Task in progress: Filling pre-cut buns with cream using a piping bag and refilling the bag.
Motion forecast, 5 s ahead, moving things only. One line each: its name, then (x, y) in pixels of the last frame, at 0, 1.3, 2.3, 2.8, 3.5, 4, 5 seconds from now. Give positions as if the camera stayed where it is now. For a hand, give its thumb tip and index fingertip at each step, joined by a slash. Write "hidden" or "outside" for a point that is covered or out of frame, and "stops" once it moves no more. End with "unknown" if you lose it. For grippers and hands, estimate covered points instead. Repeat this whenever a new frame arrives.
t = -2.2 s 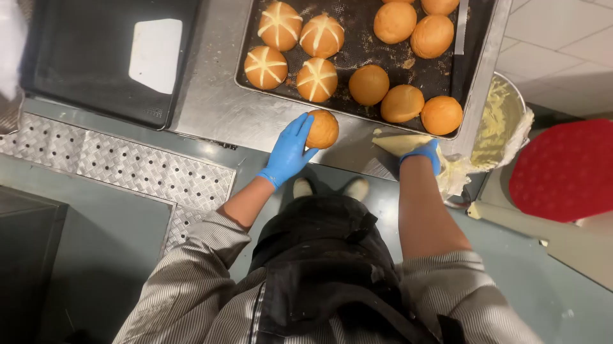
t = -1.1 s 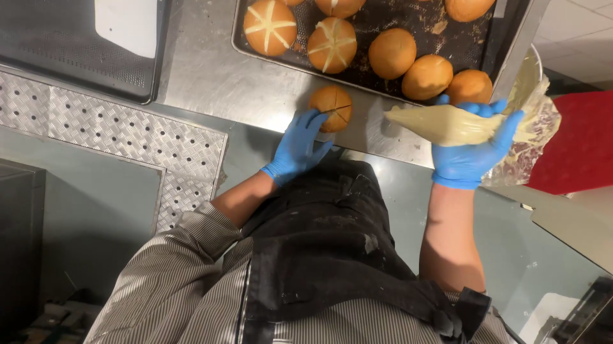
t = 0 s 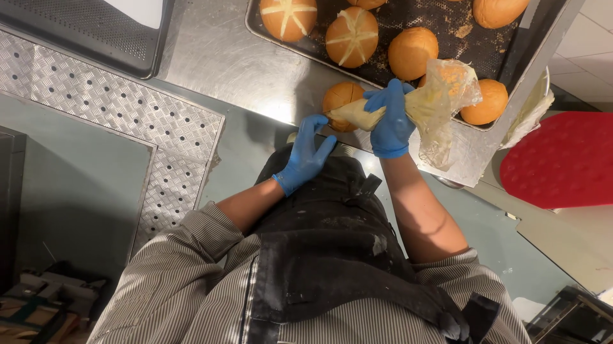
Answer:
piping bag with cream: (407, 107) (411, 119) (407, 120) (412, 109) (418, 108) (400, 108) (408, 116)
round pre-cut bun: (344, 105) (353, 115) (352, 118) (344, 119) (342, 115) (344, 114) (351, 114)
left hand: (332, 140)/(325, 120) (330, 142)/(333, 118) (335, 148)/(331, 122) (320, 126)/(340, 111) (328, 150)/(331, 111) (319, 147)/(322, 121) (330, 152)/(339, 116)
right hand: (393, 83)/(389, 93) (399, 93)/(390, 108) (395, 94)/(381, 117) (428, 84)/(411, 99) (411, 91)/(393, 109) (384, 89)/(367, 111) (384, 101)/(372, 117)

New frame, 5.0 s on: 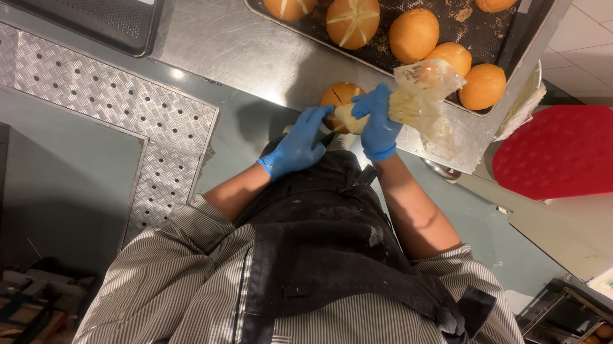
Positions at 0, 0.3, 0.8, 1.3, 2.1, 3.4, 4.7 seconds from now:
piping bag with cream: (400, 107) (399, 101) (424, 112) (397, 112) (454, 134) (452, 149) (434, 193)
round pre-cut bun: (343, 106) (344, 104) (335, 107) (342, 107) (344, 110) (317, 39) (368, 22)
round pre-cut bun: (414, 35) (414, 35) (414, 35) (414, 35) (414, 35) (414, 35) (352, 131)
left hand: (321, 145)/(331, 108) (312, 132)/(327, 100) (307, 128)/(326, 102) (318, 140)/(322, 106) (326, 123)/(328, 114) (299, 51)/(300, 38) (323, 154)/(332, 127)
right hand: (376, 92)/(364, 109) (380, 84)/(367, 99) (432, 88)/(414, 115) (378, 93)/(363, 108) (497, 127)/(467, 122) (484, 136)/(459, 133) (471, 189)/(445, 178)

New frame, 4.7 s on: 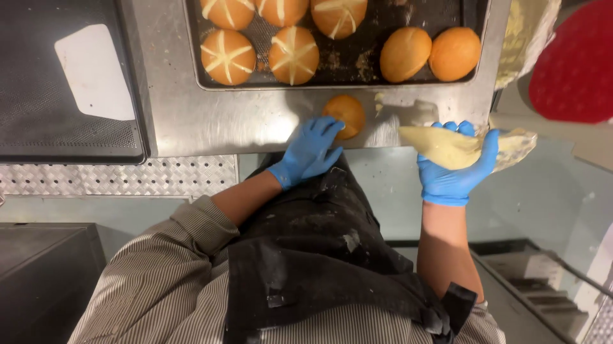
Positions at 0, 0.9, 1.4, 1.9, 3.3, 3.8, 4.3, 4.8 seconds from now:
piping bag with cream: (460, 148) (408, 96) (402, 86) (398, 88) (399, 94) (407, 95) (404, 99) (421, 101)
round pre-cut bun: (343, 116) (331, 105) (336, 104) (327, 110) (334, 104) (331, 107) (338, 103) (333, 110)
left hand: (338, 145)/(338, 117) (337, 148)/(329, 110) (328, 135)/(318, 109) (320, 125)/(334, 99) (330, 135)/(329, 105) (317, 123)/(332, 99) (326, 136)/(324, 108) (317, 125)/(331, 102)
right hand: (498, 131)/(467, 129) (385, 85)/(374, 93) (384, 73)/(367, 95) (376, 79)/(363, 102) (376, 82)/(365, 103) (388, 82)/(375, 102) (383, 87)/(370, 107) (407, 83)/(395, 105)

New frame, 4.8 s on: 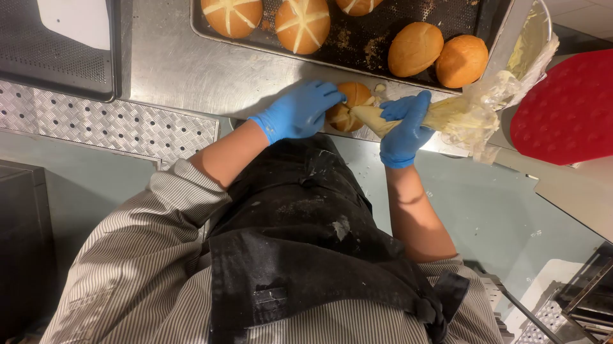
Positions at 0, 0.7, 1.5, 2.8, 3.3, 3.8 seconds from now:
piping bag with cream: (431, 116) (415, 108) (413, 117) (491, 216) (486, 219) (489, 225)
round pre-cut bun: (349, 106) (352, 102) (355, 108) (402, 95) (398, 54) (398, 54)
round pre-cut bun: (415, 49) (415, 49) (415, 49) (415, 49) (415, 49) (500, 72)
left hand: (322, 116)/(341, 96) (319, 136)/(331, 94) (329, 129)/(338, 96) (379, 104)/(378, 90) (402, 102)/(389, 77) (433, 94)/(449, 55)
right hand: (422, 94)/(404, 113) (399, 90)/(380, 110) (397, 101)/(377, 114) (530, 213)/(502, 207) (526, 220)/(499, 214) (528, 224)/(501, 218)

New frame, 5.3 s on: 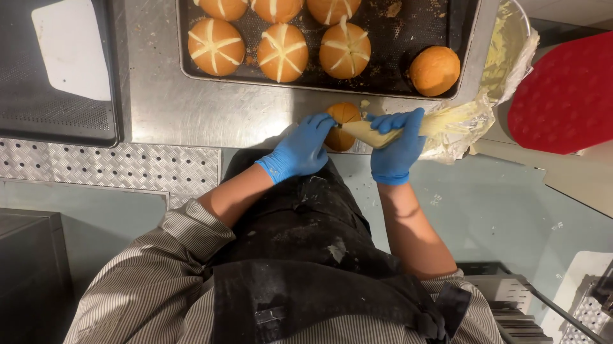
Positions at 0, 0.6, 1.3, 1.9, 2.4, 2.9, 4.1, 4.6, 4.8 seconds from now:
piping bag with cream: (417, 128) (414, 127) (395, 114) (396, 124) (397, 118) (399, 126) (400, 126) (397, 121) (397, 120)
left hand: (323, 152)/(334, 123) (325, 152)/(330, 126) (317, 139)/(325, 113) (317, 150)/(328, 118) (313, 140)/(331, 112) (315, 145)/(329, 121) (319, 143)/(331, 119) (312, 137)/(326, 107) (314, 127)/(338, 110)
right hand: (420, 113)/(398, 126) (400, 113)/(379, 129) (378, 102)/(360, 123) (378, 111)/(361, 126) (381, 106)/(363, 124) (381, 114)/(365, 128) (385, 113)/(366, 127) (381, 108)/(363, 125) (384, 107)/(365, 124)

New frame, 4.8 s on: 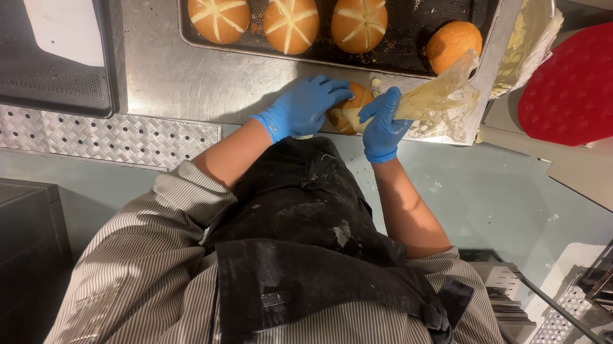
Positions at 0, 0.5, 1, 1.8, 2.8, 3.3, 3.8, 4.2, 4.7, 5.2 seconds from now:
piping bag with cream: (408, 105) (409, 109) (412, 107) (405, 122) (514, 201) (557, 197) outside outside outside (583, 125)
round pre-cut bun: (350, 107) (357, 110) (351, 113) (348, 112) (393, 132) (449, 79) outside stops
left hand: (321, 111)/(347, 94) (323, 127)/(341, 87) (327, 115)/(349, 102) (322, 120)/(342, 102) (359, 126)/(364, 118) (403, 91)/(403, 73) outside outside outside (257, 60)/(245, 46)
right hand: (395, 92)/(374, 109) (393, 95)/(375, 110) (400, 93)/(379, 113) (390, 107)/(373, 117) (536, 187)/(499, 192) (587, 187)/(542, 190) outside/(588, 167) outside/(590, 133) outside/(584, 128) (602, 113)/(561, 132)

